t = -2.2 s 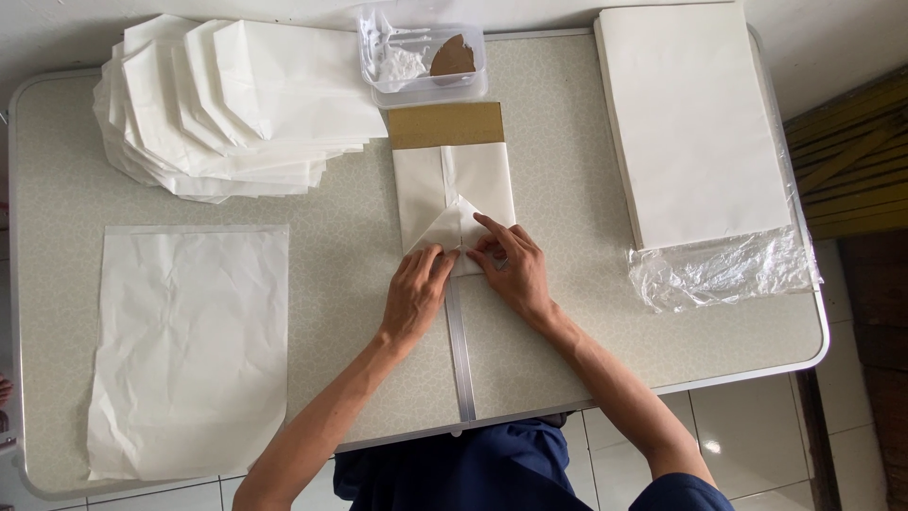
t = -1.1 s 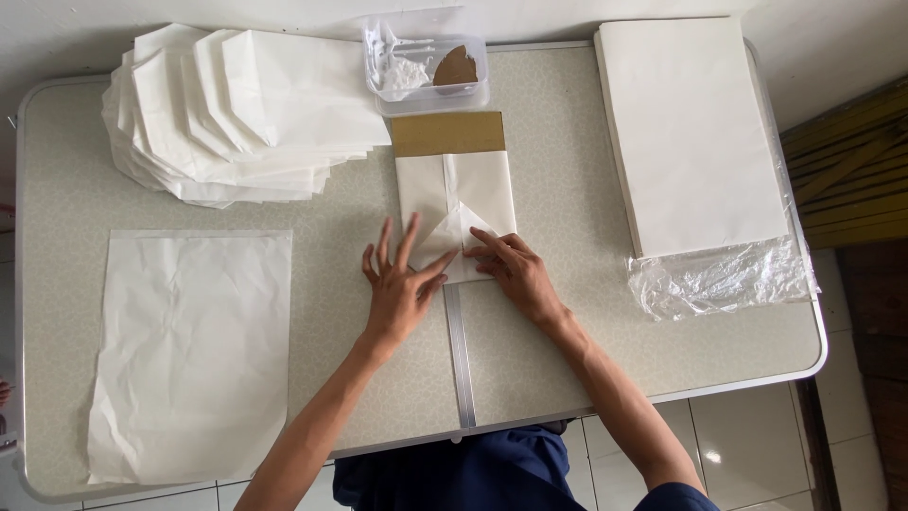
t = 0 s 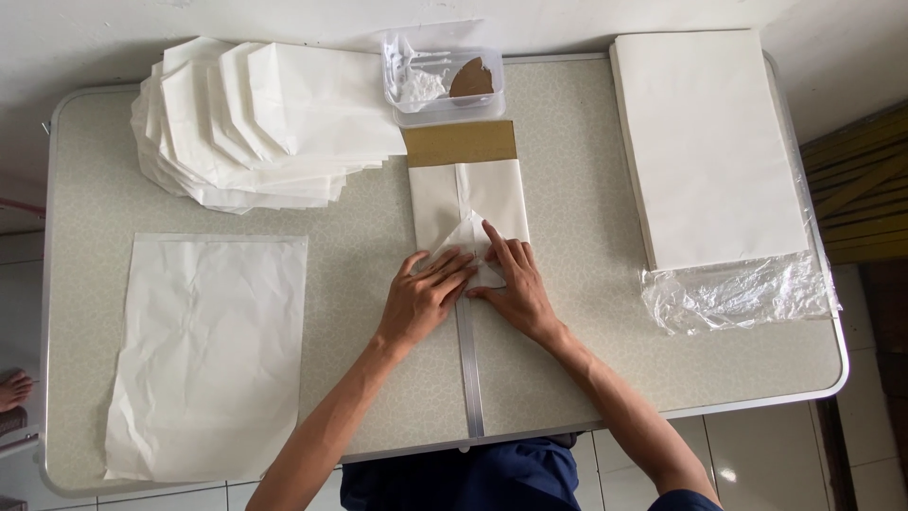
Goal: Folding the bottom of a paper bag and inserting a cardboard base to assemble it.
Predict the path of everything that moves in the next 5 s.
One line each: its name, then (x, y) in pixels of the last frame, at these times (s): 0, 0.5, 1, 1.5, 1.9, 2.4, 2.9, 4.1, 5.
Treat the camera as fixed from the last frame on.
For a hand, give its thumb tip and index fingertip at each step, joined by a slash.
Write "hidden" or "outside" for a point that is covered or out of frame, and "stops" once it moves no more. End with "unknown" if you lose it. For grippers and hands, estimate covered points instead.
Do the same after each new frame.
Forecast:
left hand: (465, 283)/(478, 270) (463, 281)/(477, 271) (456, 289)/(493, 269) (453, 293)/(490, 264) (455, 277)/(465, 237) stops
right hand: (467, 293)/(487, 224) (487, 282)/(506, 217) (493, 286)/(496, 228) (495, 284)/(502, 223) (497, 274)/(501, 223) (490, 293)/(486, 240) (510, 271)/(506, 230) (383, 108)/(392, 83) (395, 113)/(397, 61)

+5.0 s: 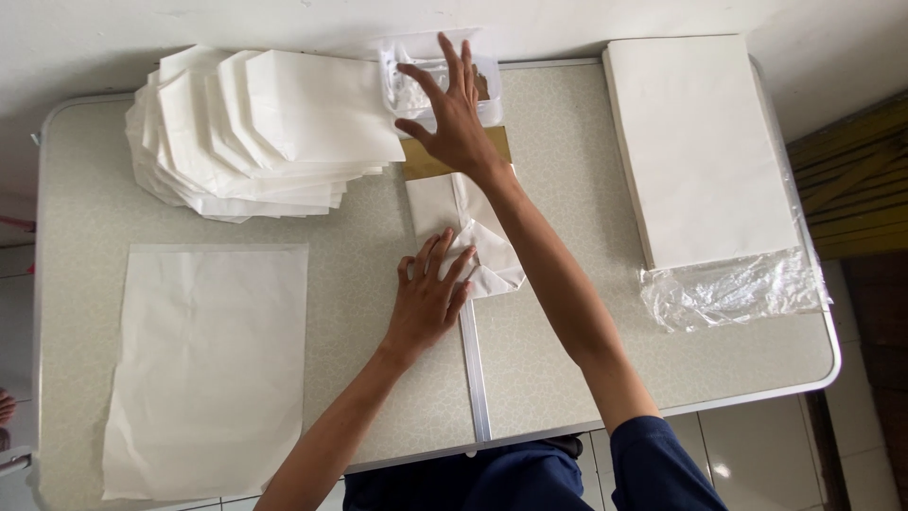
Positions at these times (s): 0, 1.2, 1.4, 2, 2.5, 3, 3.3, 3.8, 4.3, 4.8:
yellow-brown cardboard template: (447, 158) (447, 158) (447, 158) (447, 158) (447, 158) (447, 158) (447, 158) (447, 158) (470, 152) (473, 155)
right hand: (396, 122)/(398, 70) (501, 230)/(475, 227) (499, 229)/(472, 233) (502, 230)/(480, 232) (508, 221)/(487, 214) (492, 245)/(494, 198) (490, 253)/(489, 204) (493, 257)/(487, 218) (495, 259)/(481, 235) (498, 263)/(483, 231)

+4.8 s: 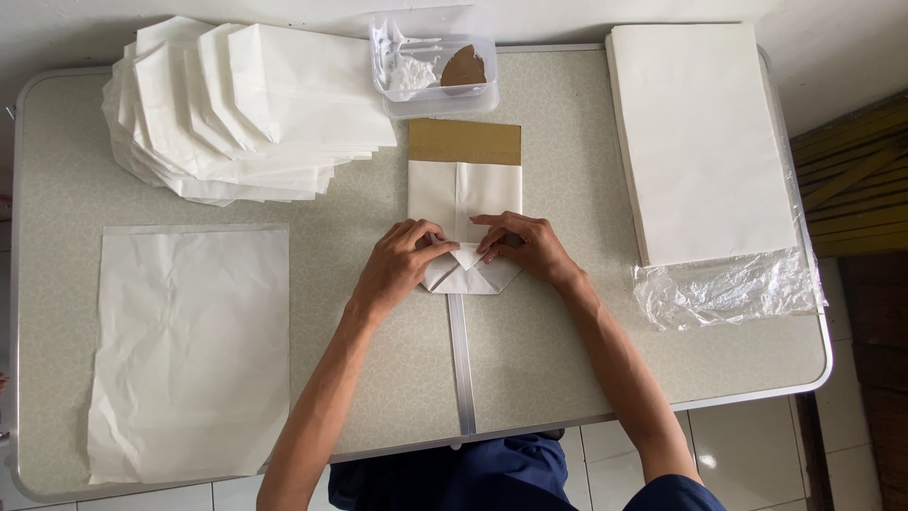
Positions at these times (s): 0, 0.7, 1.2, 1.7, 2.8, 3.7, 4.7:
left hand: (434, 253)/(451, 249) (429, 250)/(440, 259) (433, 257)/(443, 256) (448, 258)/(463, 250) (454, 248)/(454, 245) (462, 252)/(458, 253) (453, 247)/(452, 250)
right hand: (488, 254)/(473, 221) (477, 257)/(477, 197) (458, 263)/(466, 207) (448, 274)/(467, 198) (490, 248)/(472, 201) (500, 269)/(475, 204) (494, 298)/(461, 241)

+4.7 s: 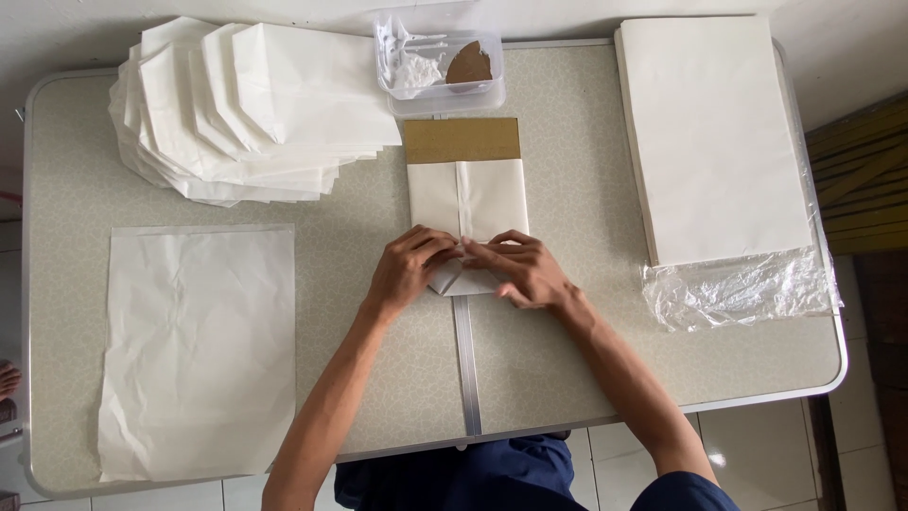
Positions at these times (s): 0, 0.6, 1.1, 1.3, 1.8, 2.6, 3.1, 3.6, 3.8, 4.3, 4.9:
white paper bag: (468, 226) (468, 227) (469, 228) (469, 227) (469, 228) (476, 244) (477, 247) (478, 250) (488, 248) (494, 241) (495, 240)
yellow-brown cardboard template: (461, 141) (465, 140) (468, 141) (467, 141) (467, 141) (421, 178) (399, 206) (398, 242) (406, 245) (411, 242) (413, 242)
left hand: (457, 248)/(456, 251) (462, 254)/(467, 242) (462, 254)/(467, 243) (461, 253)/(464, 244) (451, 236)/(450, 232) (453, 238)/(448, 236) (416, 224)/(380, 205) (399, 222)/(380, 231) (412, 226)/(403, 233) (416, 222)/(414, 226) (423, 229)/(405, 191)
right hand: (499, 300)/(465, 242) (504, 327)/(467, 252) (497, 301)/(456, 251) (515, 251)/(490, 218) (504, 219)/(502, 211) (508, 219)/(515, 218) (538, 195)/(539, 172) (495, 230)/(499, 201) (490, 235)/(486, 215) (447, 289)/(439, 260) (558, 197)/(552, 173)

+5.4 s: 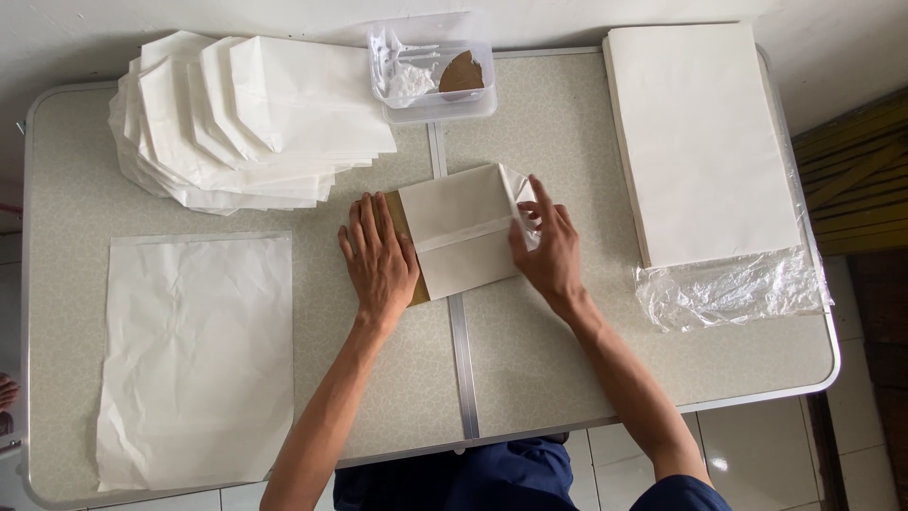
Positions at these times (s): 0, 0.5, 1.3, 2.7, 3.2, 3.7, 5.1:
white paper bag: (471, 230) (466, 231) (477, 246) (477, 216) (527, 204) (627, 163) (269, 105)
yellow-brown cardboard template: (403, 247) (405, 269) (406, 279) (376, 220) (407, 218) (439, 239) (449, 259)
left hand: (401, 237)/(381, 198) (402, 255)/(377, 209) (385, 225)/(385, 221) (348, 204)/(353, 223) (345, 204)/(352, 223) (360, 211)/(359, 219) (187, 98)/(166, 95)
right hand: (515, 226)/(534, 182) (530, 209)/(557, 164) (550, 205)/(567, 167) (552, 202)/(560, 167) (591, 188)/(612, 146) (700, 177)/(753, 145) (412, 189)/(406, 133)

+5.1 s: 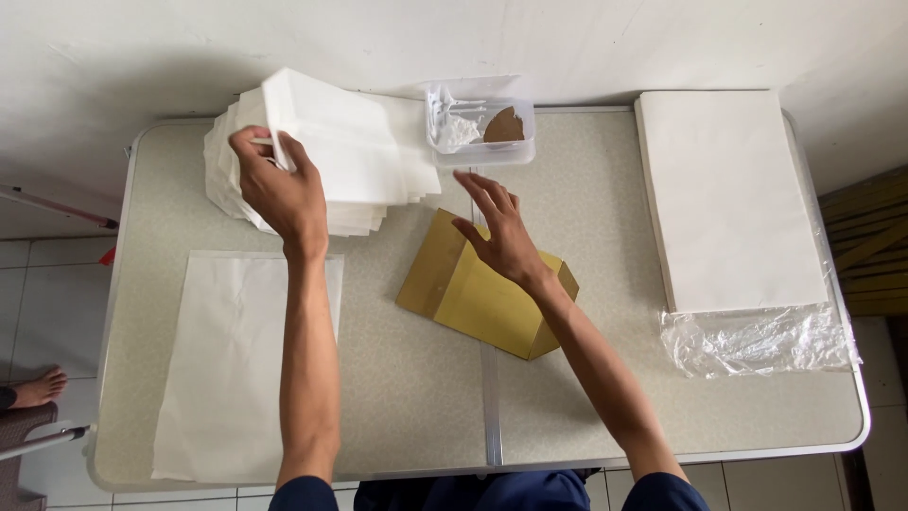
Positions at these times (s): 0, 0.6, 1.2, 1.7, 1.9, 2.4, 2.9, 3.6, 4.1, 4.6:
white paper bag: (340, 145) (374, 147) stops
yellow-brown cardboard template: (485, 288) (486, 287) (489, 286) (489, 286) (489, 286) (489, 286) (489, 286) (463, 232) (530, 226) (597, 159)
white paper sheet: (731, 199) (731, 199) (731, 199) (740, 216) (743, 221) (640, 213) (507, 330) (495, 329) (511, 337) (513, 337)
left hand: (280, 138)/(265, 135) (354, 168)/(318, 125) (584, 238)/(591, 238) (651, 226)/(627, 217) (645, 228)/(631, 217) (567, 188)/(566, 192) (473, 255)/(474, 250) (513, 322)/(498, 271) (529, 331)/(527, 276) (531, 320)/(517, 267)
right hand: (456, 222)/(455, 175) (497, 262)/(485, 238) (647, 215)/(696, 185) (656, 259)/(708, 218) (649, 261)/(698, 223) (655, 243)/(707, 205) (544, 219)/(537, 195) (480, 231)/(475, 199) (551, 184)/(550, 153) (700, 78)/(719, 56)

